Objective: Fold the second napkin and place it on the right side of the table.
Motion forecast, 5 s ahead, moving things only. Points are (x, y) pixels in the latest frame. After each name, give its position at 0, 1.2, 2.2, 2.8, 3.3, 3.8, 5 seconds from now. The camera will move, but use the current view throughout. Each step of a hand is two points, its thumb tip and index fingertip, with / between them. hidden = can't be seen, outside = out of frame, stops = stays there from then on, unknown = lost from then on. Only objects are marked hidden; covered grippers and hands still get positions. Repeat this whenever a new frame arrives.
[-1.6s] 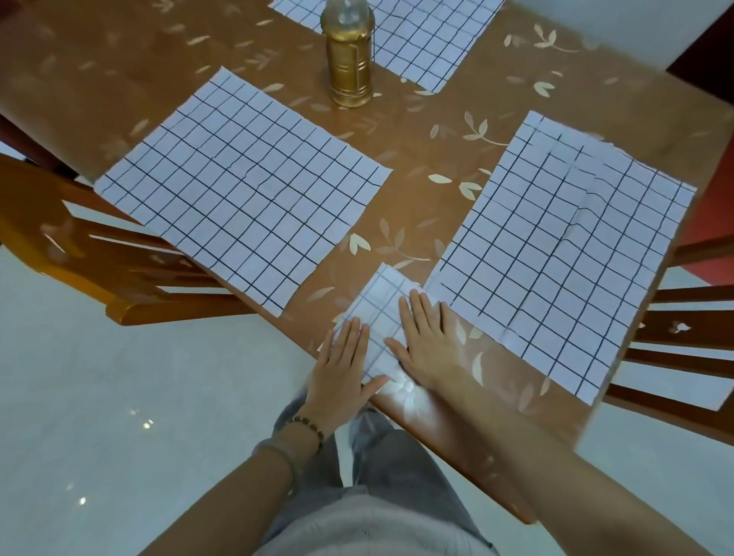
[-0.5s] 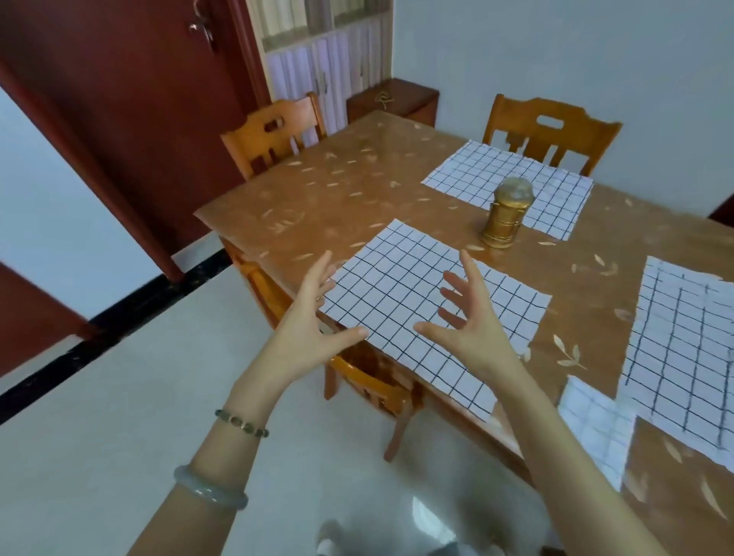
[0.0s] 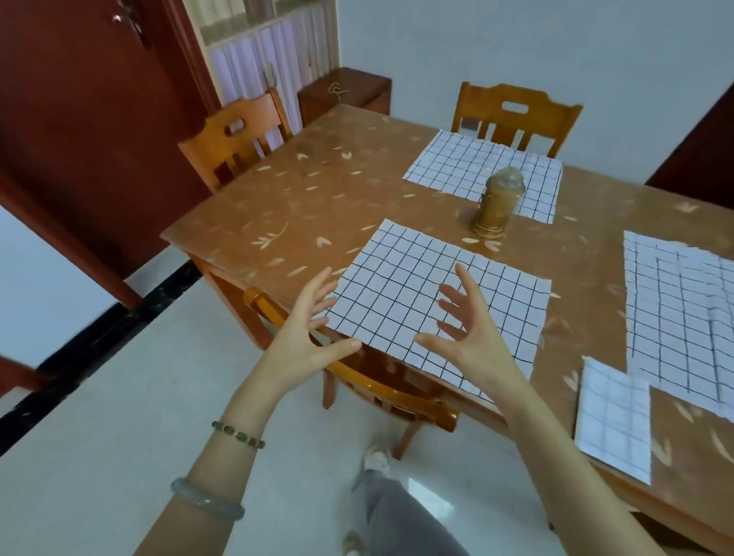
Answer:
white checked napkin: (434, 304) (432, 310) (429, 309) (430, 280) (421, 301) (420, 308) (420, 310)
left hand: (366, 341)/(331, 267) (394, 233)/(380, 218) (384, 222)/(377, 223) unknown
right hand: (413, 334)/(456, 262) (528, 274)/(544, 272) (541, 275)/(543, 277) (554, 259)/(551, 264) (523, 336)/(526, 333) (530, 309)/(534, 309) (527, 306)/(523, 304)

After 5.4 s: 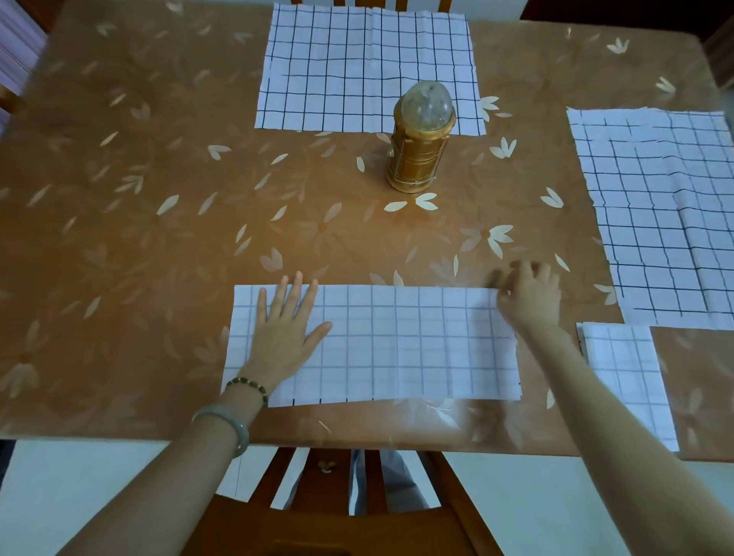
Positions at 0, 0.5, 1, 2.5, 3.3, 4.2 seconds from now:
white checked napkin: (373, 343) (374, 343) (374, 343) (373, 342) (343, 344) (418, 340)
left hand: (326, 321)/(310, 283) (331, 327)/(307, 296) (270, 317)/(240, 285) (264, 333)/(227, 324) (225, 324)/(221, 313) (418, 311)/(423, 321)
right hand: (510, 286)/(514, 280) (344, 319)/(356, 291) (482, 308)/(501, 282) (379, 346)/(370, 312) (346, 368)/(349, 301) (393, 336)/(389, 317)

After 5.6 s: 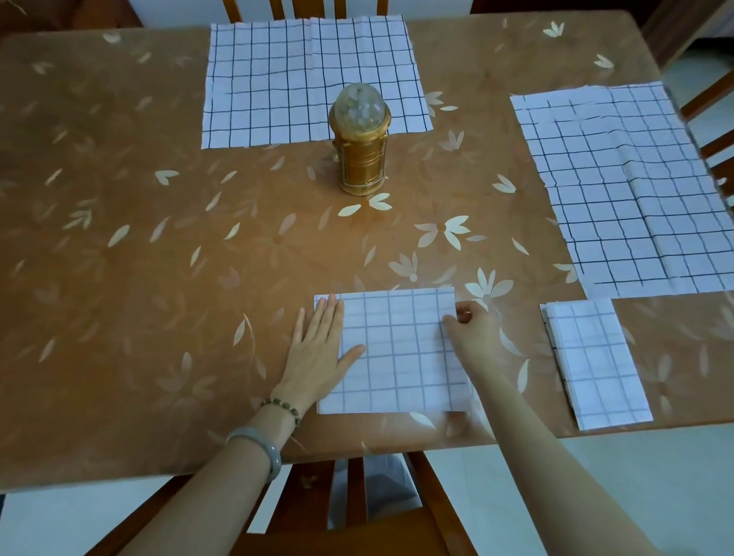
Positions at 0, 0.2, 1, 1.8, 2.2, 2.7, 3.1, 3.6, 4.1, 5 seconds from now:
white checked napkin: (392, 351) (392, 351) (389, 351) (389, 351) (389, 351) (389, 351) (388, 349) (380, 350) (330, 359) (331, 358)
left hand: (361, 344)/(337, 303) (363, 345)/(337, 305) (352, 342)/(329, 301) (336, 365)/(318, 304) (335, 392)/(326, 320) (337, 394)/(314, 312) (342, 353)/(315, 333) (327, 357)/(323, 352) (280, 365)/(271, 356) (286, 410)/(274, 342)
right hand: (452, 321)/(450, 316) (455, 321)/(459, 305) (434, 315)/(445, 289) (416, 338)/(426, 304) (419, 336)/(431, 305) (419, 335)/(431, 308) (387, 362)/(378, 346) (379, 361)/(371, 341) (329, 375)/(328, 329) (329, 394)/(327, 300)

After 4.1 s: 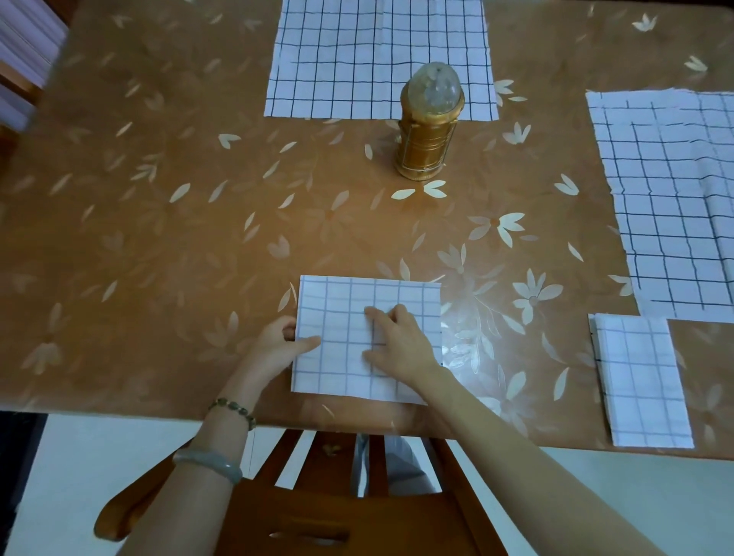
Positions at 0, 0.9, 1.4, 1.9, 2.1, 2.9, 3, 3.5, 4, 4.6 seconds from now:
white checked napkin: (368, 338) (370, 336) (392, 337) (403, 337) stops
left hand: (321, 336)/(313, 327) (325, 380)/(320, 314) (374, 377)/(376, 297) (424, 379)/(416, 311) (434, 346)/(415, 307) (400, 334)/(386, 294) (400, 333)/(386, 294) (386, 329)/(383, 291) (386, 385)/(378, 332) (392, 384)/(383, 331)
right hand: (366, 353)/(369, 309) (364, 371)/(372, 280) (368, 354)/(370, 299) (425, 313)/(425, 325) (438, 322)/(438, 332) (437, 317)/(430, 304) (424, 314)/(416, 298) (427, 319)/(434, 293) stops

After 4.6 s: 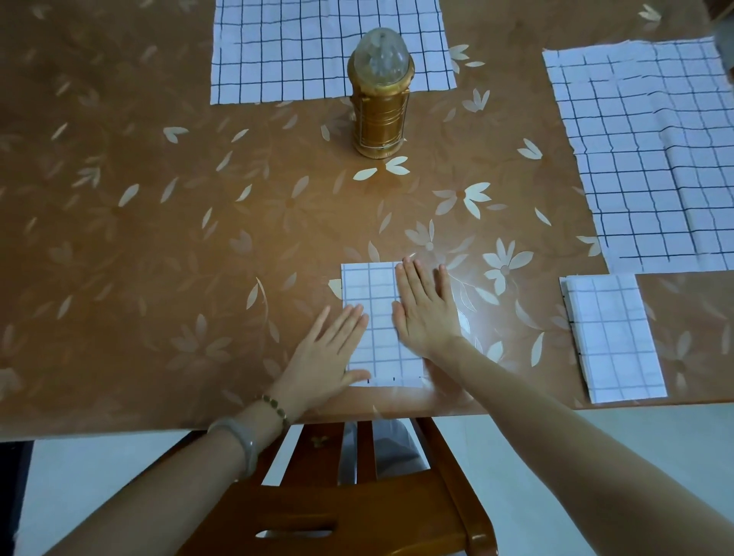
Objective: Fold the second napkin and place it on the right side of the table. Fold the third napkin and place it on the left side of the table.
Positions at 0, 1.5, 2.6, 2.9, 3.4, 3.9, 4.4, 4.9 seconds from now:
white checked napkin: (382, 323) (414, 317) (725, 353) (708, 342) (695, 336) (702, 329) stops
left hand: (370, 369)/(358, 316) (406, 322)/(412, 299) (671, 326)/(680, 338) (663, 316)/(664, 341) (673, 352)/(644, 327) outside outside outside
right hand: (399, 301)/(405, 273) (419, 346)/(421, 325) outside (726, 364)/outside (714, 354)/outside outside outside outside

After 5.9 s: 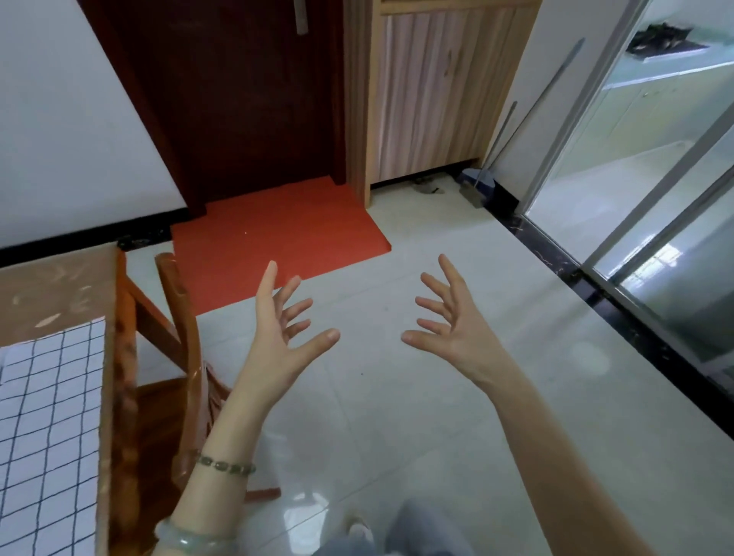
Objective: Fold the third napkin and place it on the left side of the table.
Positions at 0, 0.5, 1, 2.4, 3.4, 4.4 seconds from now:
white checked napkin: (46, 441) (46, 441) (46, 441) (46, 441) (22, 474) (4, 448)
left hand: (339, 328)/(274, 257) (234, 238)/(145, 222) (159, 244)/(38, 291) outside outside outside
right hand: (399, 335)/(437, 254) (283, 228)/(276, 171) (181, 225)/(132, 186) outside outside outside

